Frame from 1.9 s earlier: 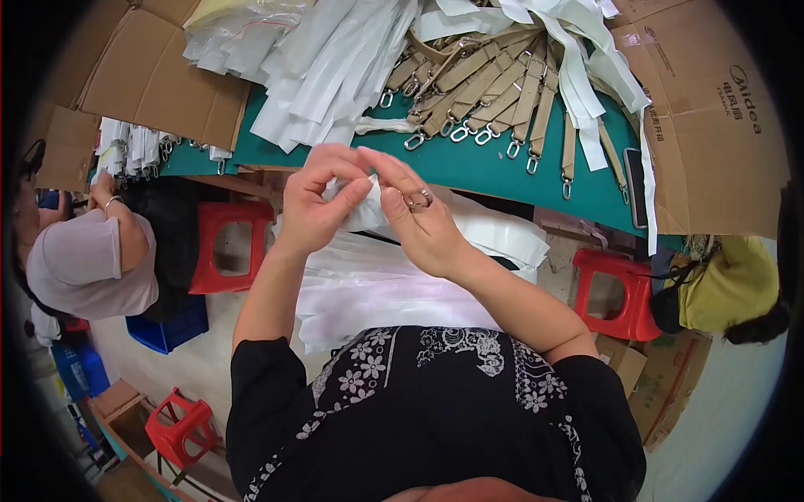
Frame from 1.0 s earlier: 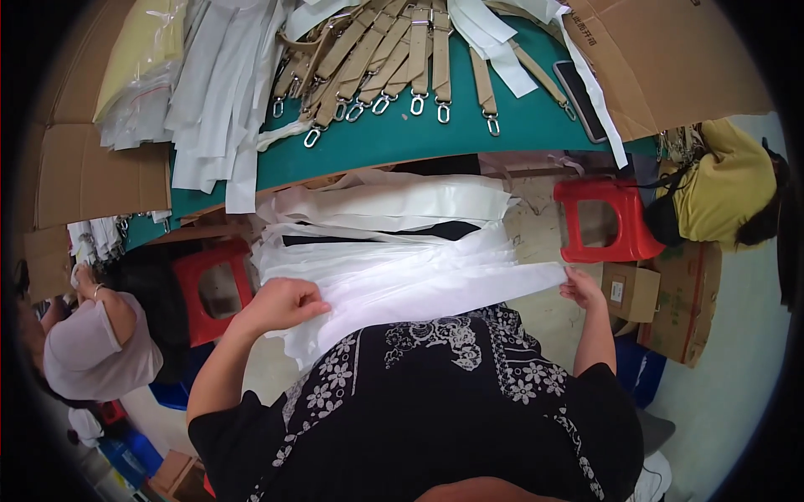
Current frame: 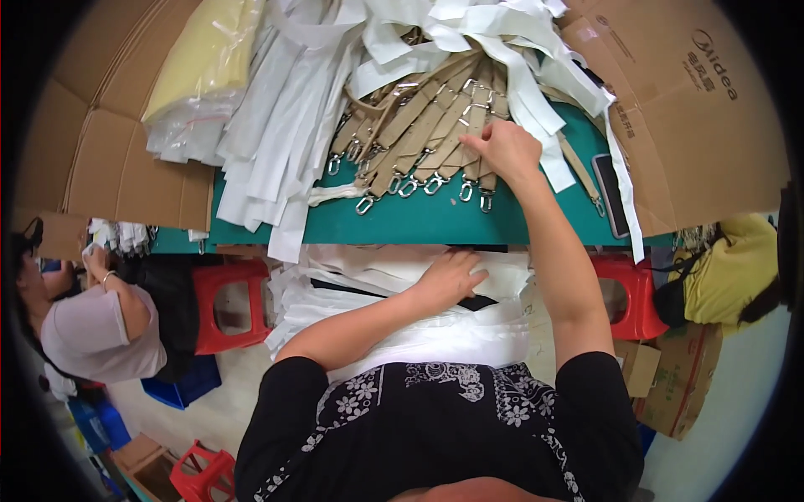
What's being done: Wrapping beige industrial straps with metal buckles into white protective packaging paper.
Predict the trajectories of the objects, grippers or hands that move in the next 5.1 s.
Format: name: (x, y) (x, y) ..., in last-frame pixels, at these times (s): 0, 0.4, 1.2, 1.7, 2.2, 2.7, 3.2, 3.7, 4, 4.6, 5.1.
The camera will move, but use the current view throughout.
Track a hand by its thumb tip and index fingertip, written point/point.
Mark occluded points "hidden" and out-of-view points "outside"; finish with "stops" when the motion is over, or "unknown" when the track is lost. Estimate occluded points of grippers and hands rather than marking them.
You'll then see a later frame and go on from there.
beige strap with metal clasps: (477, 115) (479, 131) (526, 164) (524, 164) (523, 156) (507, 150) (498, 168) (507, 169) (504, 172) (527, 172) (501, 165)
white packaging sleeve: (389, 266) (389, 266) (438, 270) (519, 288) (516, 258) (451, 230) (450, 242) (459, 232) (464, 237) (453, 262) (455, 224)
left hand: (475, 287)/(480, 276) (315, 214)/(321, 200) (501, 279)/(509, 269) (525, 295)/(530, 278) (499, 246)/(494, 242) (439, 218)/(430, 220) (443, 231)/(441, 225) (457, 251)/(442, 225) (449, 239)/(450, 233) (454, 254)/(453, 245) (352, 205)/(352, 182)
right hand: (466, 142)/(494, 145) (468, 144)/(468, 157) (530, 144)/(512, 150) (520, 145)/(509, 153) (519, 154)/(515, 166) (452, 215)/(469, 200) (462, 224)/(478, 211) (459, 225)/(485, 218) (457, 229)/(483, 222) (549, 164)/(512, 180) (470, 221)/(482, 209)

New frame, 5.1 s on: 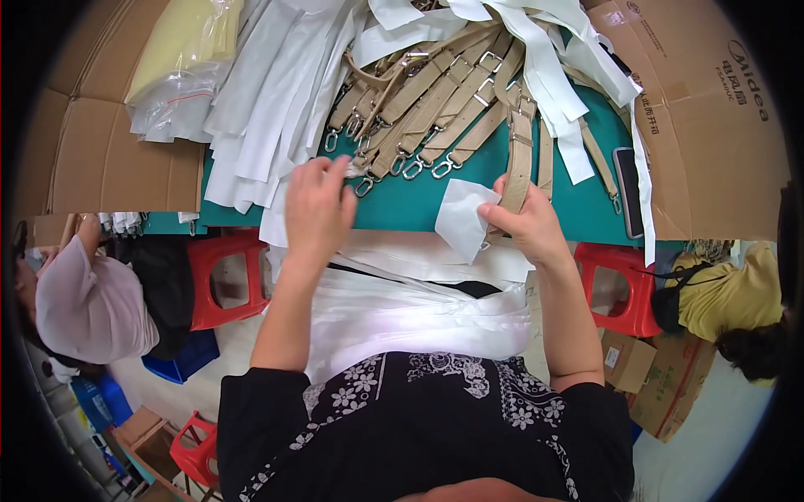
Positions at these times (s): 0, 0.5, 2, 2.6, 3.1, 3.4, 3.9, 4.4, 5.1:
beige strap with metal clasps: (519, 151) (520, 153) (535, 153) (490, 126) (516, 154) (523, 158) (504, 154) (526, 159) (494, 144)
white packaging sleeve: (464, 218) (459, 215) (459, 253) (449, 241) (449, 256) (449, 253) (449, 245) (470, 224) (336, 280)
small twisted white cloth: (352, 169) (338, 174) (328, 181) stops
left hand: (347, 185)/(347, 160) (316, 184)/(313, 176) (455, 245)/(456, 247) (450, 214)/(456, 219) (440, 230)/(451, 225) (444, 247)/(451, 233) (442, 221)/(454, 217) (476, 229)/(469, 194) (300, 276)/(288, 204)
right hand: (479, 209)/(493, 195) (478, 204)/(492, 190) (516, 168)/(512, 164) (498, 133)/(484, 140) (490, 238)/(479, 207) (495, 235)/(493, 220) (481, 216)/(462, 200) (499, 210)/(487, 187) (432, 242)/(436, 211)

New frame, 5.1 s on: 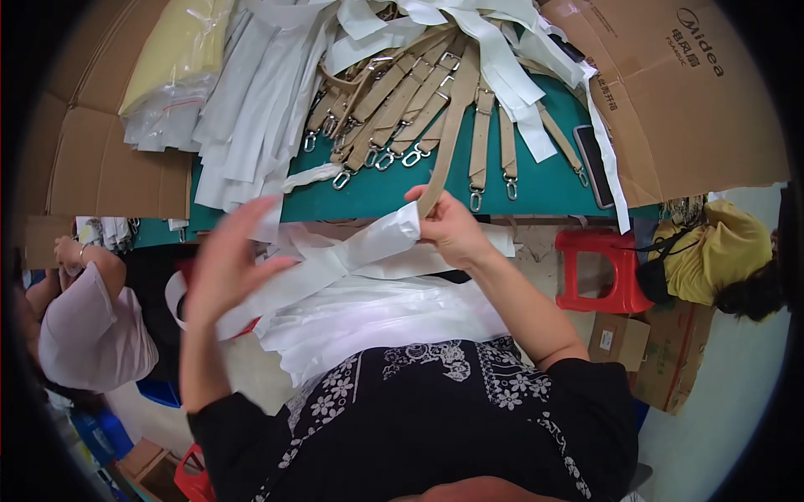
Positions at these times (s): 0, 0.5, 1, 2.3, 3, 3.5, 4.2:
beige strap with metal clasps: (452, 132) (420, 128) (472, 196) (384, 203) (335, 243) hidden hidden
white packaging sleeve: (320, 270) (279, 243) (315, 280) (327, 258) (327, 247) (406, 224) (423, 322)
left hand: (287, 265)/(273, 199) (282, 255)/(286, 246) (330, 261)/(336, 266) (307, 221)/(314, 228) (310, 236)/(310, 236) (265, 293)/(260, 291) (413, 275)/(408, 269)
right hand: (406, 226)/(407, 199) (533, 49)/(513, 34) (605, 116)/(596, 118) (314, 236)/(308, 214) (333, 230)/(316, 209) (537, 163)/(482, 161) (514, 247)/(518, 241)

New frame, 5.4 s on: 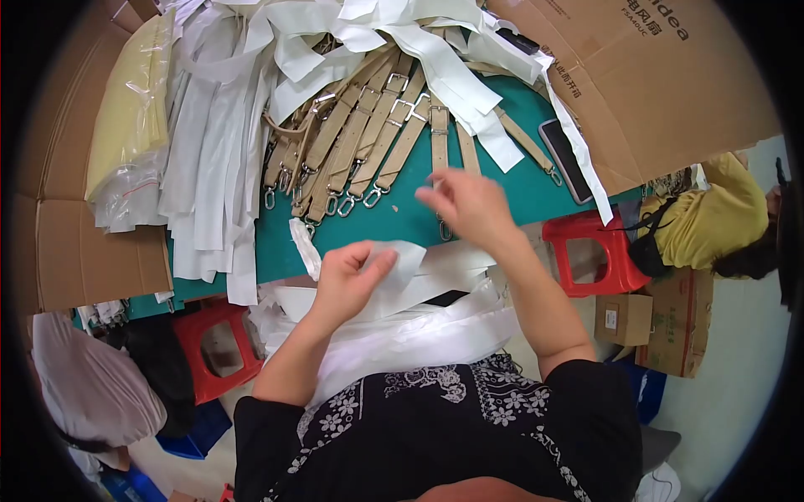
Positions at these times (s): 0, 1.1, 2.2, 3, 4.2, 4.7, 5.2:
beige strap with metal clasps: (440, 141) (426, 171) (407, 170) (417, 175) (397, 207) (476, 139) (488, 162)
white packaging sleeve: (392, 276) (394, 284) (386, 289) (383, 283) (375, 303) (399, 239) (293, 302)
left hand: (397, 262)/(397, 259) (396, 270)/(394, 270) (390, 270)/(391, 249) (373, 257)/(374, 249) (364, 244)/(371, 246) (352, 294)/(363, 260) (165, 389)/(148, 371)
right hand: (425, 198)/(437, 190) (413, 207)/(408, 204) (393, 233)/(398, 233) (398, 229)/(399, 227) (389, 272)/(388, 263) (458, 191)/(442, 170) (447, 216)/(446, 199)

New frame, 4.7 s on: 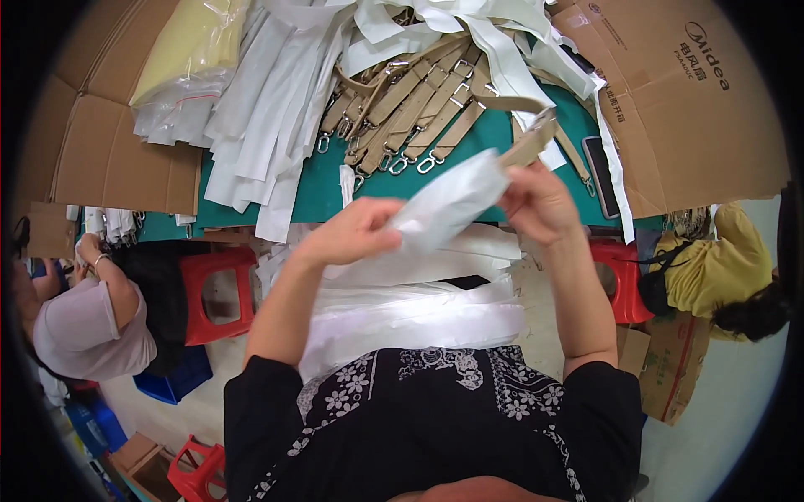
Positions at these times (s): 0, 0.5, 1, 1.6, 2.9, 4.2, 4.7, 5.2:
beige strap with metal clasps: (534, 129) (537, 156) (437, 167) (379, 186) (423, 208) (398, 187) (415, 187) (371, 226)
white packaging sleeve: (450, 201) (327, 241) (324, 288) (297, 296) (316, 263) (307, 252) (354, 239) (356, 237)
left hand: (396, 242)/(407, 217) (162, 315)/(148, 292) (366, 276)/(367, 251) (295, 258)/(297, 266) (304, 247)/(309, 249) (291, 239)/(294, 241) (334, 219)/(337, 221) (340, 223)/(343, 220)
right hand: (513, 168)/(500, 148) (492, 195)/(492, 180) (456, 154)/(431, 144) (496, 53)/(491, 85) (552, 139)/(515, 197) (486, 125)/(463, 115) (383, 206)/(364, 183) (379, 212)/(372, 199)

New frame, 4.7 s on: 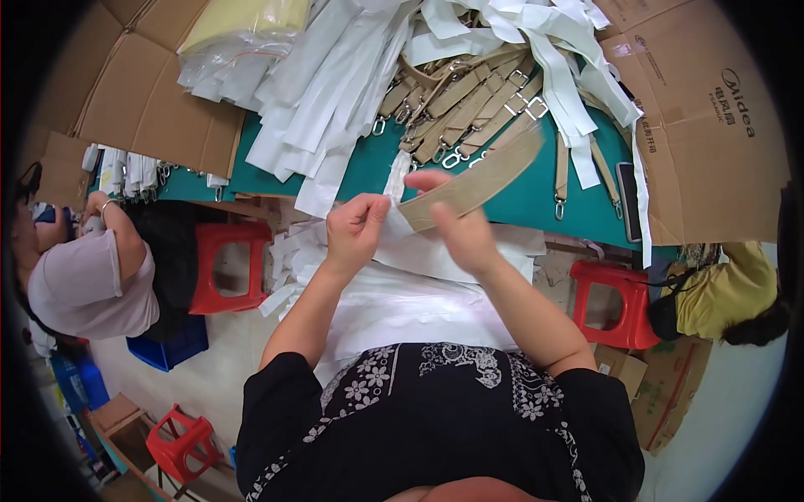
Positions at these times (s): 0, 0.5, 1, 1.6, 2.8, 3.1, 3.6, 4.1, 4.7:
beige strap with metal clasps: (477, 182) (425, 214) (429, 225) (587, 328) hidden hidden hidden hidden hidden
white packaging sleeve: (393, 226) (396, 225) (379, 237) (459, 328) (445, 329) stops
beige strap with metal clasps: (562, 166) (562, 166) (562, 166) (562, 166) (562, 166) (562, 166) (562, 166) (545, 144) (570, 157)
white packaging sleeve: hidden hidden hidden (449, 257) (454, 250) (529, 266) (461, 226) (454, 215) (465, 226)
left hand: (384, 202)/(385, 205) (390, 207)/(392, 205) (358, 230)/(362, 221) (350, 301)/(347, 289) (528, 242)/(531, 230) (535, 255)/(535, 249) (470, 224)/(470, 221) (462, 210)/(461, 203) (469, 224)/(466, 217)
right hand: (447, 195)/(424, 171) (435, 201)/(428, 188) (436, 210)/(436, 215) (585, 323)/(581, 322) (493, 302)/(491, 292) (496, 299)/(495, 291) (545, 172)/(551, 179) (543, 135)/(535, 138) (582, 144)/(564, 139)

